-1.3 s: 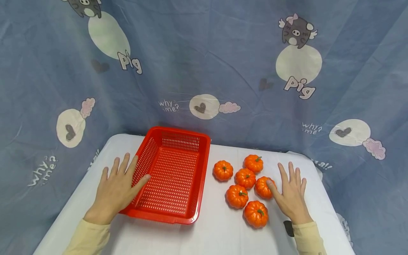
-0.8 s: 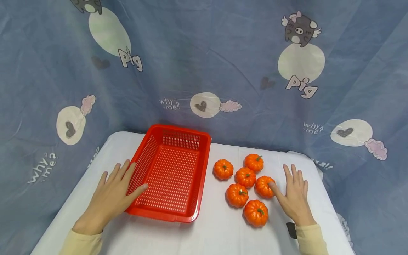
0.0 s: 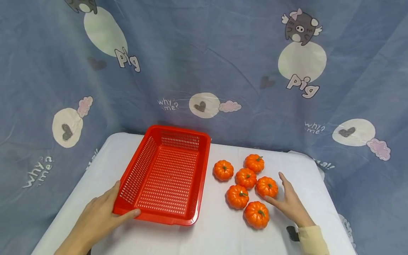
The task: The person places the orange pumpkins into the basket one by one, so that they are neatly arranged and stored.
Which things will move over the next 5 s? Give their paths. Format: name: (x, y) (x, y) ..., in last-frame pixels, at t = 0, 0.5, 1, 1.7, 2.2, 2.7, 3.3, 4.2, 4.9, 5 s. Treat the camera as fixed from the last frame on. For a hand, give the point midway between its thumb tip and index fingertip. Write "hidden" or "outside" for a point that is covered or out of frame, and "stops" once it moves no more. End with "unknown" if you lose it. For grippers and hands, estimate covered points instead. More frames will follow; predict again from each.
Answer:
small orange pumpkin: (266, 188) (266, 187) (271, 185) (256, 172) (225, 172) (183, 175) (158, 166) (144, 189) (146, 192) (146, 192)
right hand: (265, 182) (260, 185) (265, 183) (250, 172) (220, 172) (177, 174) (152, 165) (138, 188) (140, 192) (141, 191)

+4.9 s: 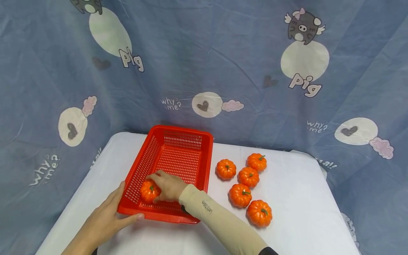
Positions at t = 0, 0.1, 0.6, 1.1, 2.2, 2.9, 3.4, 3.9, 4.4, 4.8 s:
right hand: (144, 190) (144, 190) (143, 187) (146, 183) (189, 179) (225, 182) (240, 189) (250, 197) (252, 206) (251, 210)

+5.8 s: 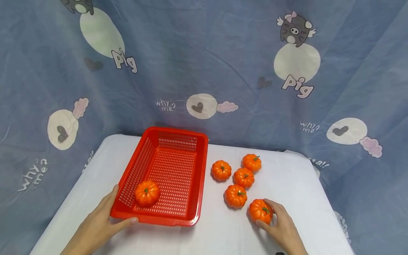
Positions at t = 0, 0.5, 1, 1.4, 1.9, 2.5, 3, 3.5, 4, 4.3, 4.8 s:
small orange pumpkin: (261, 212) (260, 205) (255, 201) (249, 195) (242, 190) (227, 186) (220, 187) (212, 184) (204, 183) (198, 181) (188, 180)
right hand: (252, 209) (252, 202) (248, 198) (243, 193) (235, 189) (222, 185) (214, 187) (205, 185) (198, 183) (192, 182) (181, 179)

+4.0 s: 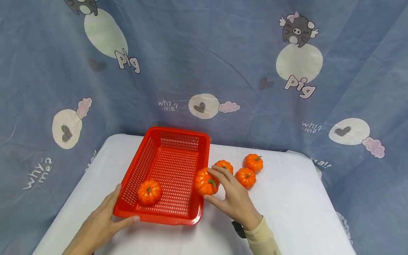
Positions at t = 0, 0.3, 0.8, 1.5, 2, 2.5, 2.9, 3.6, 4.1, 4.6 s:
small orange pumpkin: (207, 182) (200, 181) (190, 179) (181, 182) (177, 183) (176, 187) (174, 191) (172, 197) stops
right hand: (200, 183) (194, 181) (183, 178) (173, 181) (170, 182) (168, 184) (167, 189) (165, 196) stops

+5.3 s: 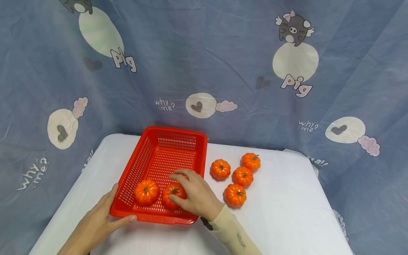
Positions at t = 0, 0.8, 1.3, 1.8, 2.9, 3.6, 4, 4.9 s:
right hand: (164, 186) (192, 177) (216, 180) (228, 187) (229, 195) (229, 197) (229, 197) (226, 194)

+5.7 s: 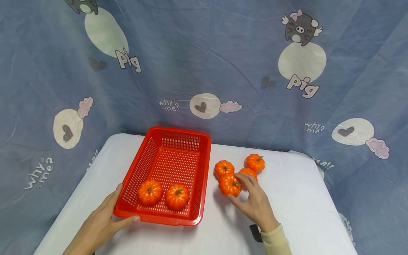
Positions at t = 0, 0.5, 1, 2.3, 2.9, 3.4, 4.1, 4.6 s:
small orange pumpkin: (230, 185) (222, 178) (214, 173) (191, 159) (172, 151) (161, 148) (158, 158) (157, 164)
right hand: (225, 185) (217, 178) (208, 173) (184, 158) (167, 152) (156, 148) (152, 156) (151, 161)

